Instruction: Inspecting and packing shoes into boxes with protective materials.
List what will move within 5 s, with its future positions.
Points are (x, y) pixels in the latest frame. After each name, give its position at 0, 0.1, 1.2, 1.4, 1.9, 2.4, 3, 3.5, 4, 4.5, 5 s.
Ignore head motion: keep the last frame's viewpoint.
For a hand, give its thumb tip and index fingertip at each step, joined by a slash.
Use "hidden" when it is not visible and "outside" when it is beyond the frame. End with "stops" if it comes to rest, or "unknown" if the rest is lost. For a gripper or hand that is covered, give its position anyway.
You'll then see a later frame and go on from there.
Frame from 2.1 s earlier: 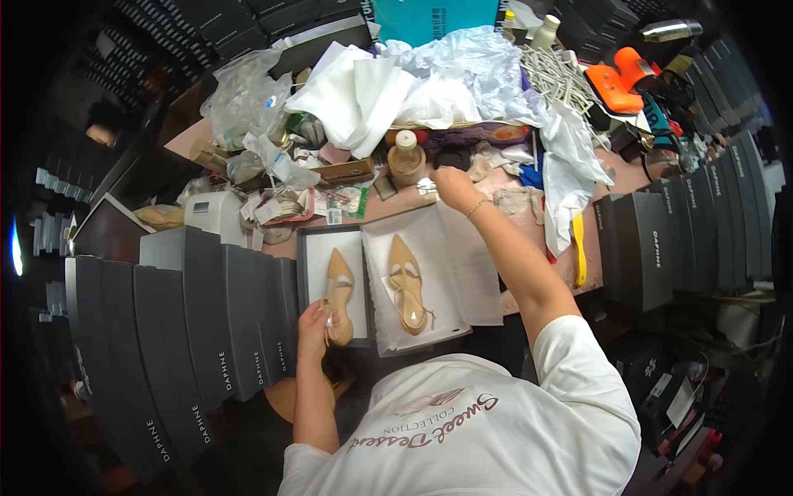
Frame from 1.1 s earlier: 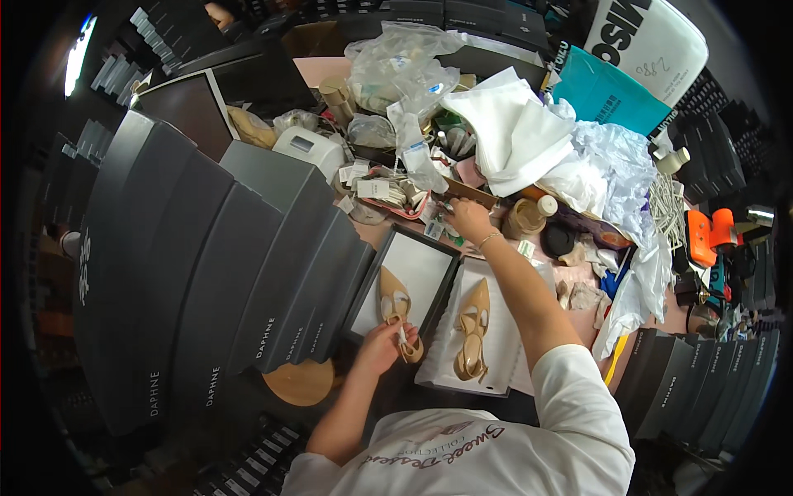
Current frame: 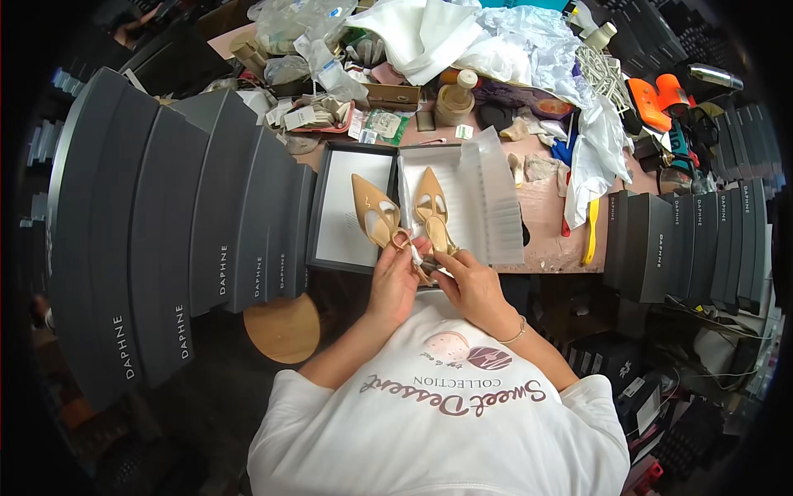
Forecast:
beige high-heeled shoe: (385, 224) (383, 227) (343, 192) (343, 192) (343, 192) (319, 207) (345, 202) (396, 220) (423, 277) (418, 273) (421, 265)
beige high-heeled shoe: (432, 215) (432, 215) (432, 215) (432, 215) (432, 215) (431, 210) (454, 207) (448, 219) (427, 204) stops
small metal snips: (429, 263) (428, 261) (425, 120) stops
small white paper strap wrap: (415, 253) (416, 251) (331, 205) (367, 223) hidden hidden hidden hidden hidden hidden hidden
yellowish cleaning sponge: (515, 170) (515, 170) (515, 170) (515, 170) (515, 170) (515, 170) (515, 170) (515, 170) (515, 170) (506, 155) (425, 205)
left hand: (406, 247)/(410, 232) (407, 249)/(411, 234) (332, 208)/(333, 208) (362, 226)/(372, 216) (378, 210)/(375, 193) (348, 246)/(334, 228) (357, 230)/(353, 214) (401, 264)/(404, 241) (421, 224)/(436, 213) (412, 226)/(435, 218) (412, 215)/(428, 208)
right hand: (439, 276)/(439, 255) (438, 273)/(439, 253) (421, 156)/(423, 131) (391, 223)/(383, 198) (586, 302)/(593, 294) (426, 251)/(439, 223) (452, 245)/(449, 231) (456, 253)/(449, 229) (450, 232)/(446, 230) (517, 161)/(511, 148) (439, 218)/(429, 194)

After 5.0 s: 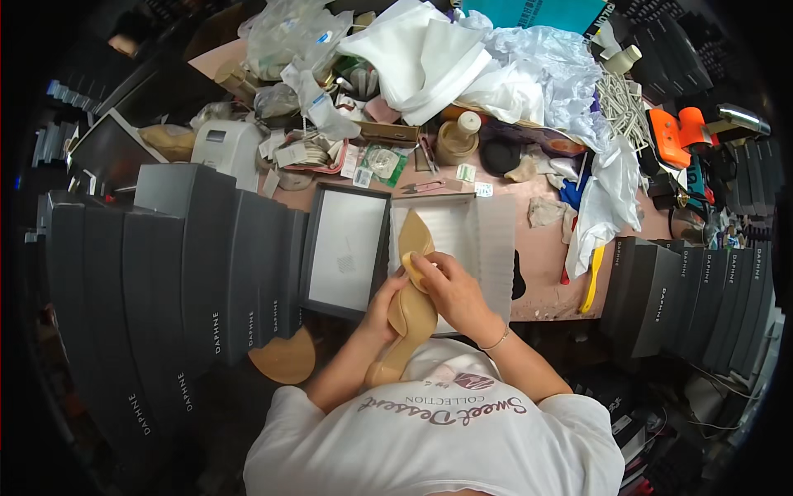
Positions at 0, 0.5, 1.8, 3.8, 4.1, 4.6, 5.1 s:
beige high-heeled shoe: (408, 325) (396, 320) (396, 338) (395, 336) (393, 348) (391, 356) (379, 352)
yellowish cleaning sponge: (414, 269) hidden hidden (393, 351) stops
clear bottle with white cap: (462, 134) (462, 134) (529, 139) (461, 132) stops
left hand: (401, 276)/(419, 265) (382, 274)/(408, 263) (382, 291)/(408, 284) (380, 302)/(410, 283) (382, 305)/(417, 287) (374, 300)/(406, 286) (366, 309)/(399, 289)
right hand: (426, 284)/(417, 261) (474, 186)/(472, 168) (567, 170)/(569, 164) (396, 361)/(400, 356) (409, 347)/(409, 342) (382, 338)/(382, 332) (406, 368)/(408, 366)

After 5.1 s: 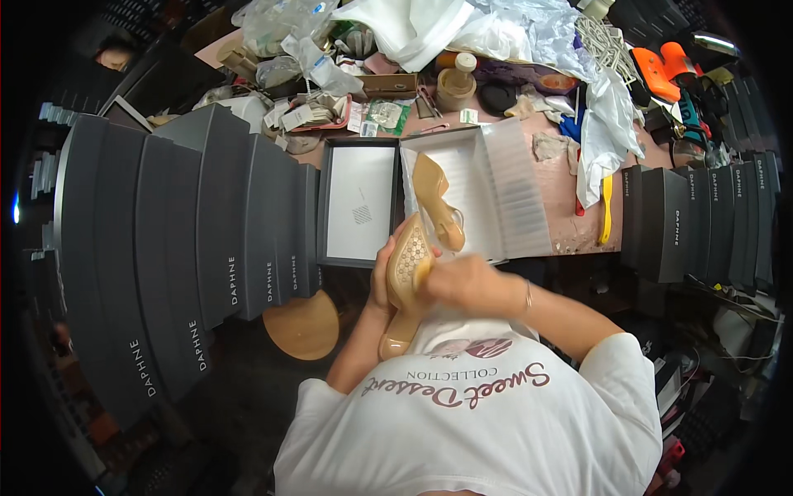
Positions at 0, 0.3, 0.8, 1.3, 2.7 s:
beige high-heeled shoe: (406, 285) (410, 285) (343, 189) (348, 209) (348, 209)
beige high-heeled shoe: (437, 201) (437, 201) (441, 192) (413, 260) (420, 283)
yellowish cleaning sponge: (423, 275) (446, 268) (480, 258) (472, 213) (424, 285)
left hand: (389, 239)/(420, 218) (389, 238)/(416, 218) (359, 185)/(372, 177) (412, 205)/(443, 200) (413, 239)/(433, 222)
right hand: (437, 298)/(439, 292) (431, 223)/(429, 209) (458, 237)/(454, 240) (476, 234)/(477, 226) (426, 276)/(397, 262)

